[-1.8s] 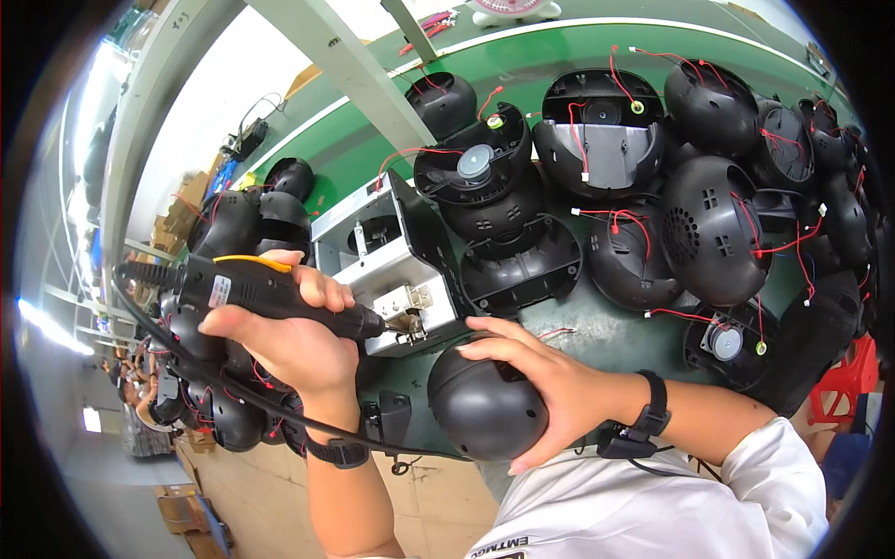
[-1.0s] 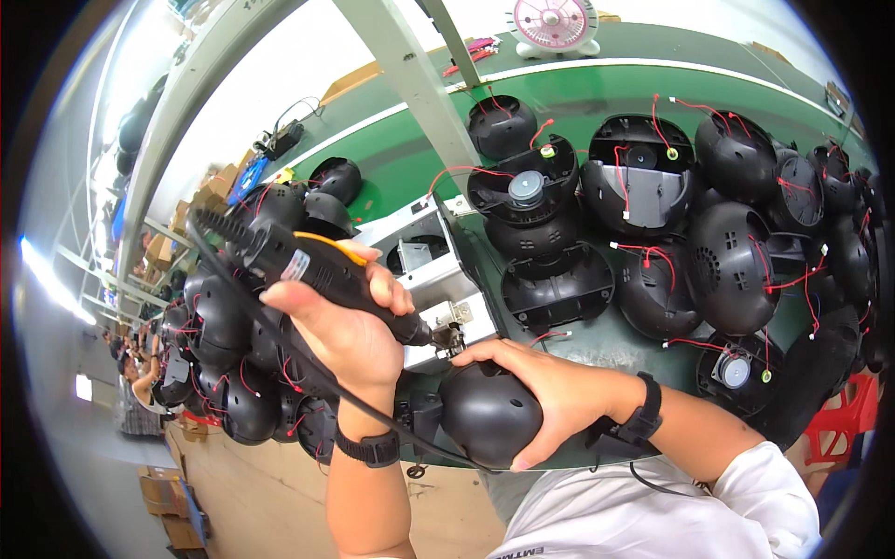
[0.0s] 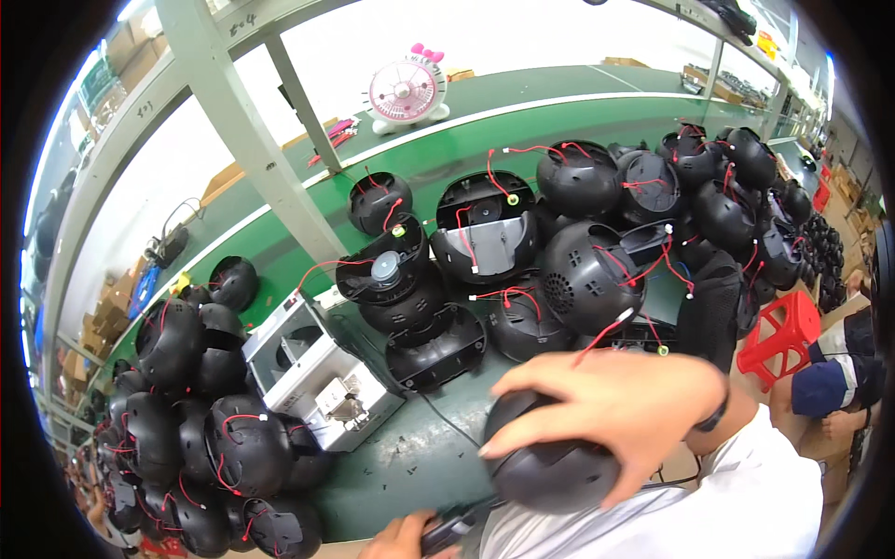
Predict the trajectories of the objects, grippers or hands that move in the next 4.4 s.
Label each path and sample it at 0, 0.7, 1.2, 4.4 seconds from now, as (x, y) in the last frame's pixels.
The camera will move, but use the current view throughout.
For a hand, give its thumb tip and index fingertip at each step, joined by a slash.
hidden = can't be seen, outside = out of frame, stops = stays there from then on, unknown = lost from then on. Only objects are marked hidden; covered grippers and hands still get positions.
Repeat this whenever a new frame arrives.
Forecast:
black electric screwdriver with yellow lever: (445, 532) (446, 450) stops
smooth black spherical housing: (552, 454) (789, 240) (854, 252) (728, 169)
black round housing: hidden hidden (826, 180) (780, 152)
left hand: (451, 557)/(427, 525) (419, 222)/(385, 172) (392, 180)/(367, 145) unknown
right hand: (599, 495)/(496, 450) (811, 342)/(820, 157) (842, 281)/(872, 220) (769, 165)/(785, 126)

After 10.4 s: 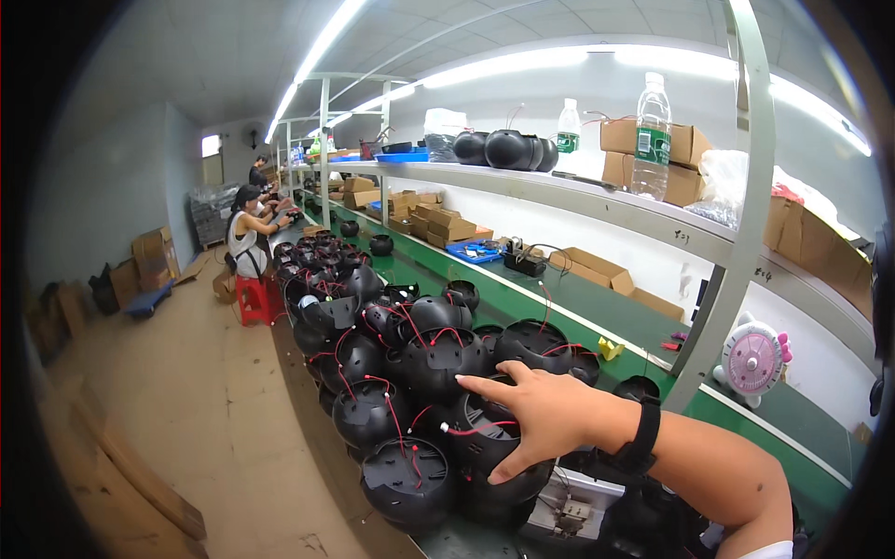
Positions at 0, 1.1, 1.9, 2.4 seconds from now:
black round housing with red wire: (636, 395) (649, 414) (792, 406) outside
left hand: outside outside outside outside/(455, 557)
right hand: (503, 482)/(468, 384) (660, 429)/(648, 379) (793, 465)/(777, 367) unknown

